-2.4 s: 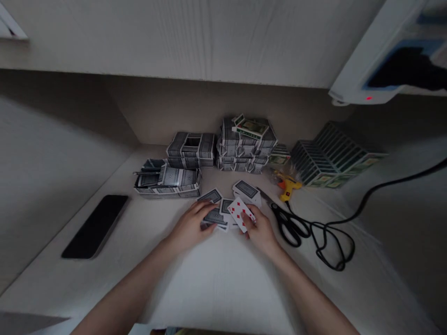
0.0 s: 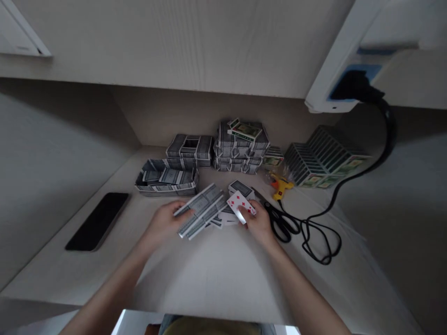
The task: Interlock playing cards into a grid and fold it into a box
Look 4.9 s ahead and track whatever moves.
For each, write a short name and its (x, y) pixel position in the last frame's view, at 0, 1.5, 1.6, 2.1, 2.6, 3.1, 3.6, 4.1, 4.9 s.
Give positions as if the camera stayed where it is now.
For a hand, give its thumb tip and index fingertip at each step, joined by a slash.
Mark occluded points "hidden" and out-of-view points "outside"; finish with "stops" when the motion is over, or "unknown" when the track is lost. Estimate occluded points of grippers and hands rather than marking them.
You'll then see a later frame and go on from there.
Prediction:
seven of diamonds playing card: (240, 205) (251, 196) (251, 196) (244, 201) (244, 199) (246, 199) (235, 207) stops
strip of interlocked grey-backed cards: (200, 210) (220, 210) (220, 209) (213, 213) (210, 215) (211, 217) (210, 224) (208, 228) (214, 229)
left hand: (194, 210)/(192, 209) (209, 189)/(230, 200) (212, 193)/(230, 205) (216, 198)/(226, 206) (219, 205)/(218, 195) (220, 207)/(221, 196) (219, 200)/(217, 195) (221, 205)/(221, 195) (223, 206)/(223, 198)
right hand: (239, 207)/(240, 209) (248, 201)/(252, 196) (249, 202)/(252, 196) (242, 206)/(241, 197) (245, 203)/(249, 204) (248, 201)/(249, 202) (236, 209)/(239, 213) (238, 211)/(239, 211) (248, 201)/(245, 208)

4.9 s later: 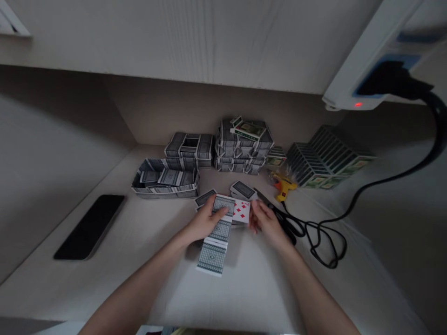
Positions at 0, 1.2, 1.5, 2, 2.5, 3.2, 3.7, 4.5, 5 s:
seven of diamonds playing card: (240, 211) (229, 197) (227, 194) (228, 197) (228, 197) (229, 201) (228, 196) (233, 197) (241, 206)
strip of interlocked grey-backed cards: (217, 234) (212, 221) (208, 220) (208, 221) (207, 220) (209, 221) (209, 218) (216, 221) (218, 229)
eight of diamonds playing card: (243, 189) (251, 196) (253, 203) (236, 215) (234, 216) (234, 218) (232, 216) (234, 218) (238, 230)
left hand: (227, 209)/(226, 201) (217, 198)/(214, 190) (214, 194)/(213, 194) (213, 200)/(214, 196) (216, 201)/(222, 199) (216, 203)/(217, 196) (214, 199)/(209, 187) (217, 200)/(209, 187) (224, 207)/(220, 191)
right hand: (253, 203)/(249, 211) (257, 206)/(266, 189) (254, 209)/(256, 207) (251, 220)/(238, 214) (254, 221)/(235, 216) (254, 222)/(234, 214) (247, 217)/(238, 203) (232, 220)/(229, 224) (244, 210)/(241, 215)

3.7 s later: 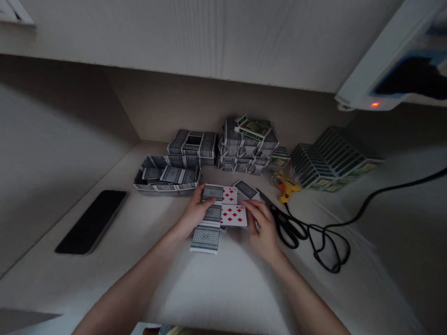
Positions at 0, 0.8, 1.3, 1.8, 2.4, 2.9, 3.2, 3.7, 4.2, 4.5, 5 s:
seven of diamonds playing card: (230, 195) (235, 197) (243, 206) (242, 203) (233, 194) (232, 184) (231, 183) (220, 175) (216, 172) stops
strip of interlocked grey-backed cards: (210, 217) (218, 221) (220, 228) (219, 224) (215, 215) (219, 209) (214, 207) (207, 201) (204, 198) stops
eight of diamonds playing card: (234, 216) (236, 218) (239, 231) (238, 225) (233, 215) (236, 204) (233, 205) (223, 196) (220, 193) stops
nine of diamonds playing card: (237, 213) (237, 213) (237, 213) (237, 213) (237, 213) (250, 206) (255, 201) (243, 211) (238, 213) (234, 215) (231, 220)
left hand: (216, 198)/(211, 186) (219, 199)/(211, 186) (226, 206)/(222, 191) (225, 203)/(219, 187) (219, 197)/(213, 184) (223, 200)/(219, 190) (213, 191)/(213, 186) (201, 185)/(200, 181) (197, 183)/(195, 179) stops
right hand: (250, 217)/(241, 204) (234, 220)/(231, 224) (247, 210)/(243, 215) (254, 206)/(250, 202) (239, 227)/(242, 207) (248, 214)/(253, 201) (263, 202)/(262, 216) (253, 215)/(252, 217) (245, 218)/(245, 221) (241, 220)/(241, 224) (236, 225)/(238, 229)

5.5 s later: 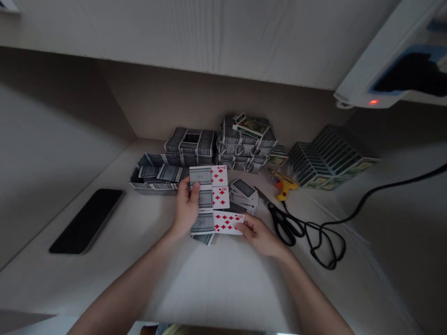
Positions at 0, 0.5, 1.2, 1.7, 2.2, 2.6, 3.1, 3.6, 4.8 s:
seven of diamonds playing card: (219, 175) (225, 180) (228, 172) (229, 173) (234, 179) (234, 177) (242, 188) (244, 191) (245, 194)
strip of interlocked grey-backed cards: (203, 199) (206, 202) (210, 194) (211, 195) (216, 201) (216, 199) (221, 206) (222, 209) (223, 211)
eight of diamonds playing card: (221, 197) (224, 201) (228, 193) (229, 194) (234, 200) (234, 198) (238, 210) (239, 213) (240, 215)
nine of diamonds playing card: (228, 222) (229, 224) (233, 216) (233, 218) (233, 223) (233, 221) (232, 233) (231, 237) (234, 240)
left hand: (198, 183)/(197, 178) (202, 186)/(201, 182) (210, 192)/(209, 183) (210, 194)/(209, 185) (215, 197)/(214, 190) (215, 196)/(214, 189) (222, 202)/(222, 194) (222, 204)/(224, 196) (225, 207)/(226, 199)
right hand: (233, 227)/(232, 228) (233, 224)/(237, 232) (239, 212)/(238, 220) (236, 215)/(235, 222) (231, 220)/(229, 224) (231, 221)/(231, 227) (240, 213)/(237, 218) (239, 216)/(237, 223) (239, 215)/(239, 224)

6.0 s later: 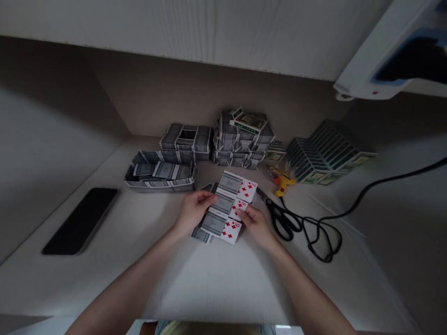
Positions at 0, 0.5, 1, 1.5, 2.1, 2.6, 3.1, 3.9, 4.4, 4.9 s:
seven of diamonds playing card: (247, 190) (240, 190) (239, 191) (237, 190) (229, 181) (230, 183) (234, 185) (233, 184) (238, 192) (238, 207)
strip of interlocked grey-backed cards: (222, 204) (219, 206) (217, 208) (215, 208) (209, 202) (210, 203) (213, 204) (212, 203) (215, 209) (214, 224)
eight of diamonds playing card: (240, 209) (235, 210) (235, 210) (233, 210) (228, 202) (229, 204) (231, 206) (230, 205) (233, 213) (231, 229)
nine of diamonds playing card: (231, 231) (230, 234) (230, 237) (228, 235) (227, 227) (226, 228) (228, 230) (227, 230) (226, 237) (224, 256)
left hand: (218, 197)/(215, 198) (223, 200)/(223, 195) (233, 214)/(230, 202) (230, 212)/(227, 202) (224, 203)/(221, 195) (226, 204)/(222, 196) (228, 207)/(225, 197) (228, 207)/(224, 196) (232, 215)/(230, 204) (220, 198)/(221, 192)
right hand: (237, 209)/(234, 213) (234, 211)/(229, 212) (233, 215)/(233, 216) (234, 214)/(232, 216) (229, 221)/(226, 222) (228, 222)/(225, 223) (235, 213)/(231, 214) (238, 209)/(232, 214) (246, 202)/(240, 201) (240, 207)/(235, 209)

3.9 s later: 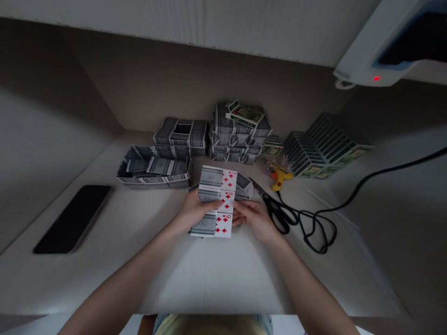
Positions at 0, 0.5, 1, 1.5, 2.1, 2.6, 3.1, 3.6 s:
seven of diamonds playing card: (229, 180) (235, 187) (235, 202) (234, 203) (235, 203) (236, 203) (236, 204) (232, 208)
strip of interlocked grey-backed cards: (208, 199) (212, 205) (210, 220) (210, 222) (211, 222) (211, 221) (211, 222) (208, 228)
eight of diamonds playing card: (226, 201) (230, 209) (228, 225) (227, 227) (228, 226) (228, 226) (228, 226) (225, 231)
nine of diamonds playing card: (223, 225) (223, 233) (221, 251) (220, 253) (221, 252) (220, 251) (221, 252) (219, 257)
left hand: (224, 202)/(220, 192) (228, 210)/(226, 199) (217, 194)/(218, 187) (219, 199)/(219, 194) (223, 201)/(220, 195) (223, 201)/(221, 195) (222, 200)/(218, 195) (224, 205)/(213, 184)
right hand: (234, 204)/(229, 209) (243, 198)/(237, 196) (236, 203)/(231, 205) (235, 204)/(232, 208) (235, 204)/(231, 207) (237, 205)/(233, 202) (237, 204)/(234, 203) (233, 209)/(229, 203)

